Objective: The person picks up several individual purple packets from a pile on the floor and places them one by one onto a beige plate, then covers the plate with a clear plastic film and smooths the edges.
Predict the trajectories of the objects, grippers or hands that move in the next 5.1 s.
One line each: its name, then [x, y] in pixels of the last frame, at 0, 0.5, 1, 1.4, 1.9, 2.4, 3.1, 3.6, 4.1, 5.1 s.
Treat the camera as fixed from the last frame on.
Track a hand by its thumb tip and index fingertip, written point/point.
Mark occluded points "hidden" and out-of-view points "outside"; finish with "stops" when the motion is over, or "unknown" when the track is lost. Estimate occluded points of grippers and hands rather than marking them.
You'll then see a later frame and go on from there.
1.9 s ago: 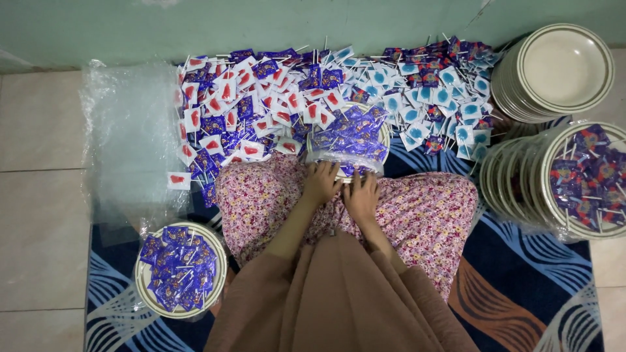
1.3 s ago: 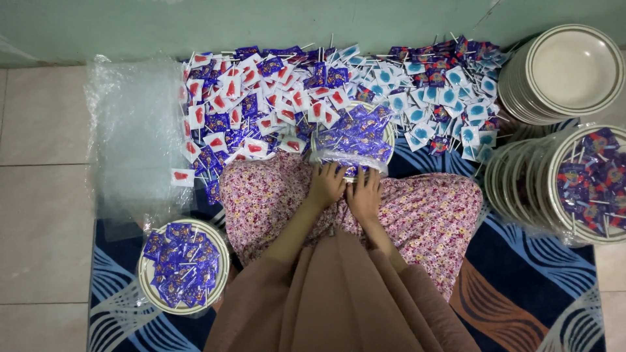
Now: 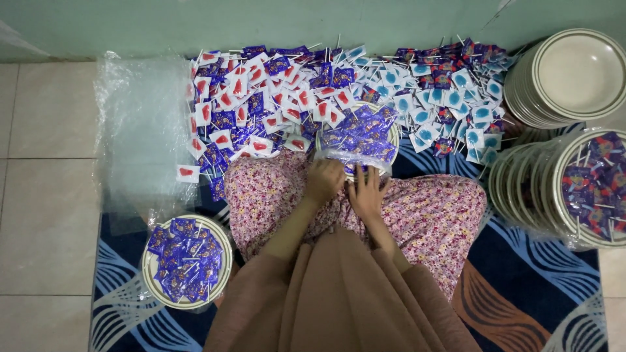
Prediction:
small bunch of purple lollipop packets: hidden hidden hidden [290, 128] [282, 120] [282, 119] [357, 172] [370, 180] [372, 169] [366, 163]
left hand: [345, 170]/[342, 166] [274, 144]/[268, 135] [306, 142]/[306, 122] [295, 136]/[295, 138] [287, 120]/[284, 124] [288, 123]/[281, 126] [352, 182]/[353, 179] [352, 174]/[351, 173] [351, 163]/[352, 163] [348, 169]/[347, 153]
right hand: [349, 182]/[357, 163] [378, 178]/[385, 173] [374, 177]/[380, 170] [374, 176]/[380, 169] [374, 176]/[379, 170] [374, 178]/[379, 171] [363, 175]/[367, 160] [378, 177]/[375, 175] [381, 173]/[380, 164] [358, 173]/[372, 159]

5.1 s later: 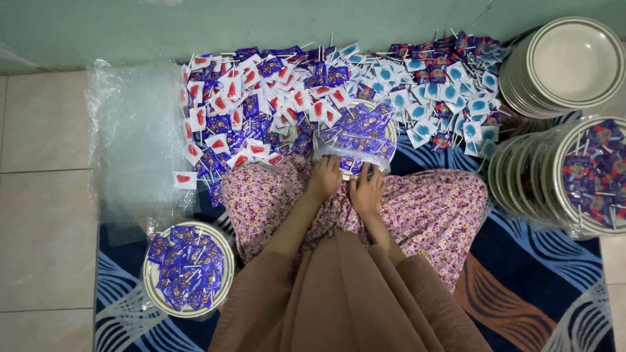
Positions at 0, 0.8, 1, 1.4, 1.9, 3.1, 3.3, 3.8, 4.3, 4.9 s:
clear plastic film bag: [356, 135] [356, 135] [356, 135] [350, 132] [349, 133] [346, 138] stops
left hand: [342, 172]/[339, 157] [334, 165]/[334, 162] [314, 159]/[316, 150] [316, 159]/[309, 140] [325, 162]/[316, 151] [310, 164]/[312, 157] [317, 168]/[315, 160] [327, 181]/[322, 172] [305, 162]/[304, 157] [306, 166]/[308, 152]
right hand: [351, 177]/[365, 162] [365, 175]/[367, 169] [382, 169]/[391, 157] [380, 169]/[386, 153] [367, 169]/[376, 163] [376, 177]/[375, 175] [366, 181]/[369, 169] [361, 177]/[366, 171] [384, 172]/[387, 167] [386, 172]/[386, 164]

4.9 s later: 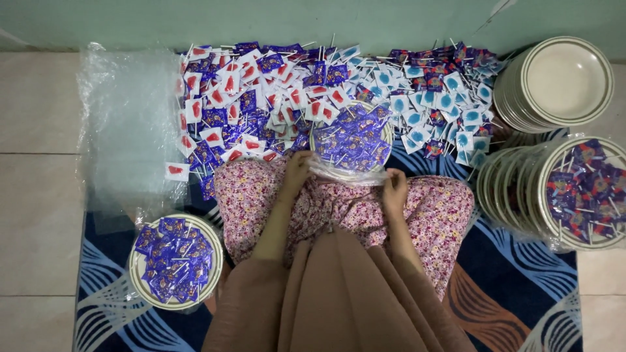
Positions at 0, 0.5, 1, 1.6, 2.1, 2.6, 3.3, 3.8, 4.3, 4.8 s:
left hand: [308, 166]/[311, 152] [302, 166]/[303, 166] [317, 172]/[314, 155] [306, 168]/[306, 160] [312, 165]/[317, 153] [312, 168]/[317, 160] [311, 162]/[308, 166] [305, 169]/[317, 168] [303, 168]/[306, 165] [305, 166]/[305, 164]

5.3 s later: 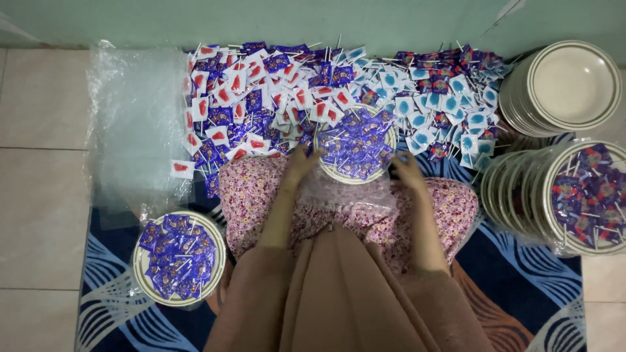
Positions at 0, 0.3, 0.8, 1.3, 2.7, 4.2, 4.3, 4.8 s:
beige plate of purple packets: [355, 144] [355, 142] [358, 144] [356, 146] [367, 142] [377, 137] [376, 138] [367, 134]
clear plastic film bag: [353, 159] [353, 158] [356, 162] [354, 168] [361, 161] [374, 147] [374, 147] [366, 140]
left hand: [331, 154]/[319, 154] [332, 171]/[329, 161] [334, 175]/[328, 147] [334, 172]/[327, 145] [335, 175]/[336, 155] [347, 138]/[353, 143] [338, 138]/[351, 138] [324, 140]/[328, 142]
right hand: [388, 156]/[397, 153] [374, 173]/[380, 165] [381, 179]/[381, 174] [389, 166]/[381, 171] [391, 171]/[398, 152] [391, 171]/[400, 156] [391, 171]/[400, 156] [401, 162]/[392, 157]

